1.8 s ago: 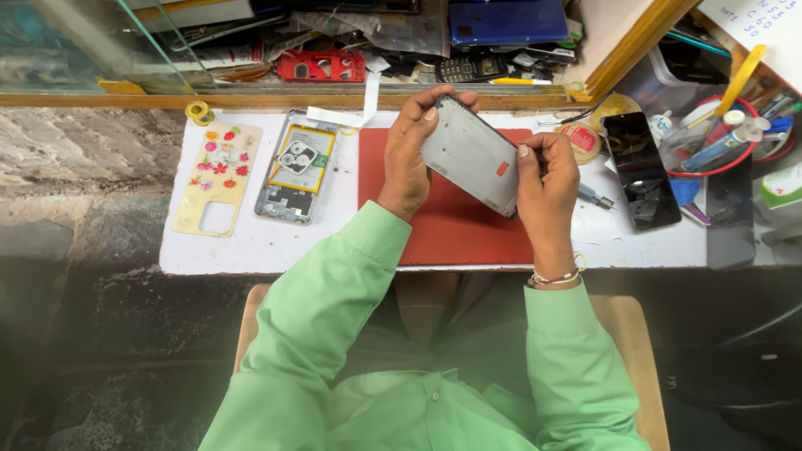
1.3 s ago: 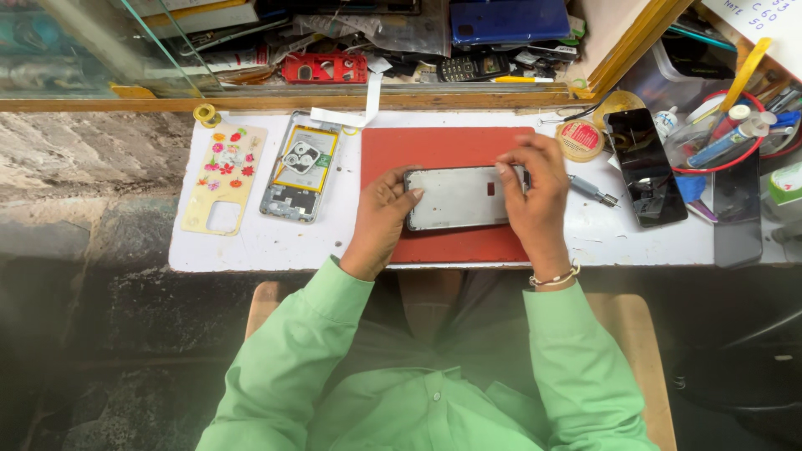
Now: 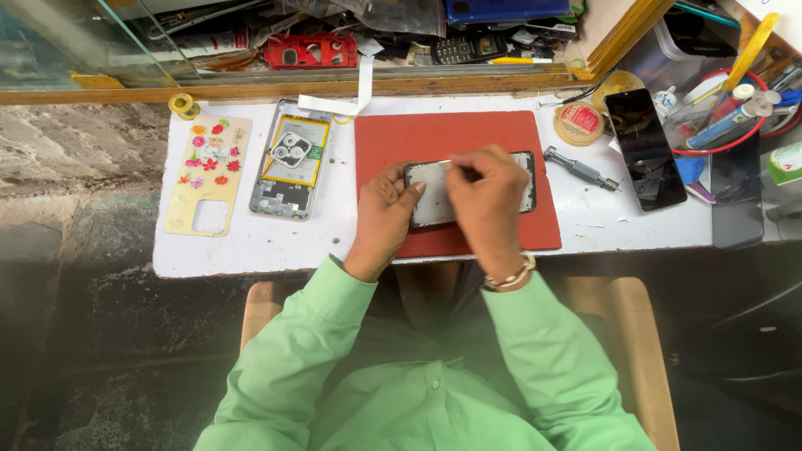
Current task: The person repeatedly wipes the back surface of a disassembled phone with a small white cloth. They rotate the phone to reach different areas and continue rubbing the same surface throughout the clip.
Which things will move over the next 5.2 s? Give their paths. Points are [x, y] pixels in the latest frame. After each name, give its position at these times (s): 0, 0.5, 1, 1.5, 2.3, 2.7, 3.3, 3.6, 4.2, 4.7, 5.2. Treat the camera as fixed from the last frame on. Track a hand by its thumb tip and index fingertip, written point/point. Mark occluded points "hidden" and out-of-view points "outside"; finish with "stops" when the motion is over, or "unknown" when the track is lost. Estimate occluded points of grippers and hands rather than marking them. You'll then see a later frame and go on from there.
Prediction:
silver phone frame with black rim: [461, 192] [472, 189] [482, 187] [472, 189] [473, 186] [471, 186] [472, 184] [470, 183] [482, 180] [488, 178] [489, 178]
small white cloth: [446, 163] [435, 167] [423, 171] [509, 159] [513, 150] [499, 149] [502, 148] [510, 150] [420, 167] hidden hidden
right hand: [454, 164]/[455, 159] [535, 152]/[538, 150] [431, 173]/[433, 166] [513, 154]/[515, 149] [526, 146]/[521, 139] [505, 141]/[505, 136] [509, 134]/[512, 127] [511, 158]/[517, 153] [426, 171]/[431, 167] [421, 170]/[423, 165] [422, 166]/[423, 161]

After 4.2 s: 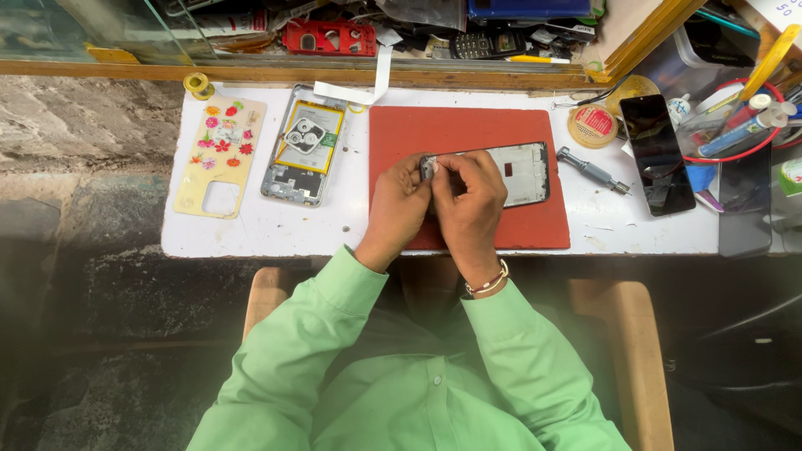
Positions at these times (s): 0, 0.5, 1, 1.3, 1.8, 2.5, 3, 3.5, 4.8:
small white cloth: [431, 162] hidden hidden hidden hidden hidden hidden [431, 164] [483, 156]
right hand: [437, 166]/[442, 161] [432, 164]/[434, 160] [433, 160]/[434, 155] [432, 161]/[435, 157] [434, 161]/[440, 156] [483, 149]/[484, 147] [468, 165]/[471, 162] [436, 164]/[444, 162] [483, 166]/[488, 159]

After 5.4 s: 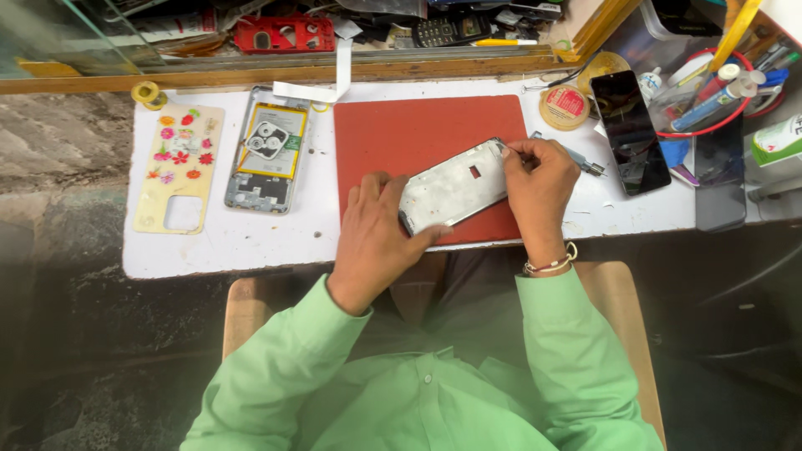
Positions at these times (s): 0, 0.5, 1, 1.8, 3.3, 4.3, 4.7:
left hand: [441, 233]/[405, 182] [430, 243]/[401, 189] [431, 243]/[400, 194] [468, 149]/[462, 138] [482, 133]/[483, 131] [452, 96]/[437, 102] [418, 226]/[378, 176]
right hand: [506, 151]/[513, 147] [511, 146]/[514, 145] [507, 135]/[512, 137] [503, 138]/[507, 139] [511, 134]/[513, 134] [509, 132]/[511, 134] [488, 148]/[490, 143]

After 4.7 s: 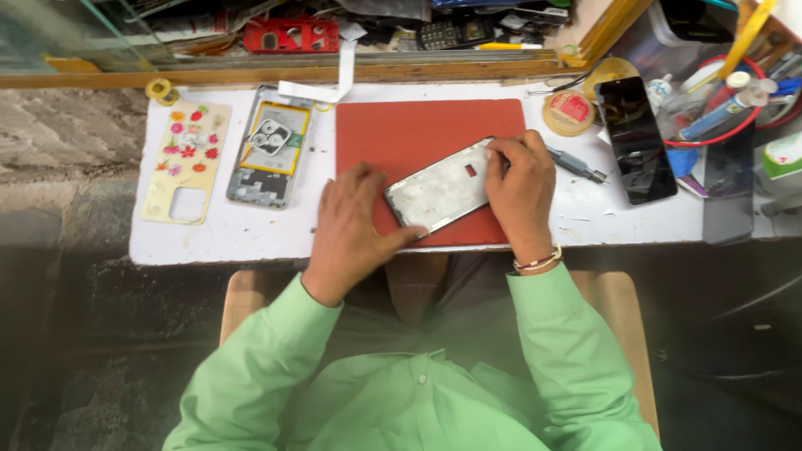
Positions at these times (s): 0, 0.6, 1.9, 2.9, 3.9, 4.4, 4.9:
silver phone frame with black rim: [445, 187] [465, 178] [460, 186] [454, 182] [461, 182] stops
small white cloth: hidden [407, 189] hidden [445, 166] [435, 164] [430, 164] [423, 168]
left hand: [417, 227]/[379, 176] [418, 240]/[394, 181] [433, 241]/[394, 184] [419, 186]/[423, 158] stops
right hand: [492, 151]/[493, 147] [417, 186]/[418, 183] [447, 164]/[449, 164] [450, 171]/[455, 170] [439, 166]/[445, 167] [436, 168]/[442, 169] [429, 171]/[436, 172]

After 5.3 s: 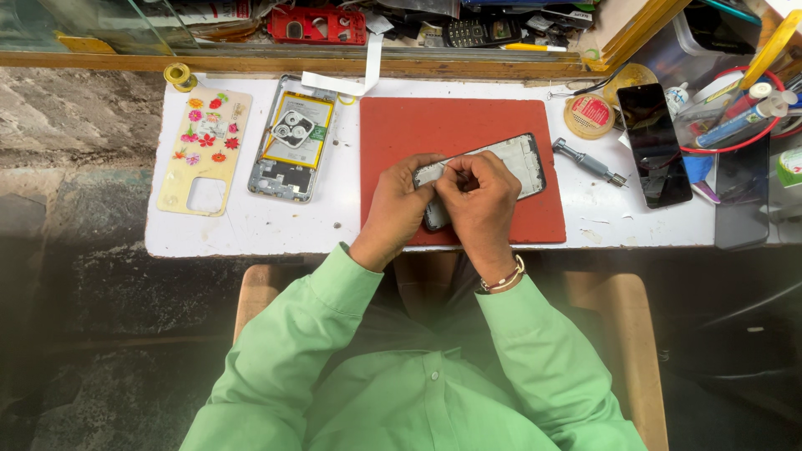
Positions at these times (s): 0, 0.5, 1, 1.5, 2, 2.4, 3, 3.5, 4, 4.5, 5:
small white cloth: [442, 164] [449, 163] [456, 161] [459, 160] [496, 149] [530, 144] [529, 142] [513, 145] stops
right hand: [448, 169]/[453, 170] [452, 168]/[456, 168] [457, 167]/[463, 165] [462, 167]/[465, 164] [502, 153]/[504, 152] [535, 143]/[539, 143] [534, 140]/[537, 141] [516, 145]/[519, 144] [519, 145]/[521, 145] [517, 146]/[519, 144] [511, 148]/[514, 147]

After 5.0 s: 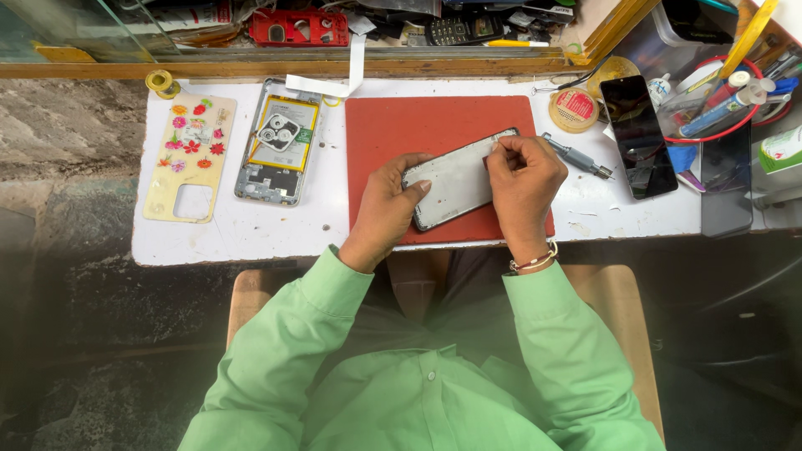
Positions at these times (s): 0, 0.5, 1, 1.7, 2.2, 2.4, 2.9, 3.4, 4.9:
small white cloth: [495, 140] [487, 144] [479, 148] [478, 150] [464, 155] [453, 158] stops
right hand: [498, 144]/[501, 143] [489, 147]/[493, 145] [481, 151]/[484, 148] [478, 151]/[482, 151] [467, 159]/[471, 159] [458, 162]/[461, 163] stops

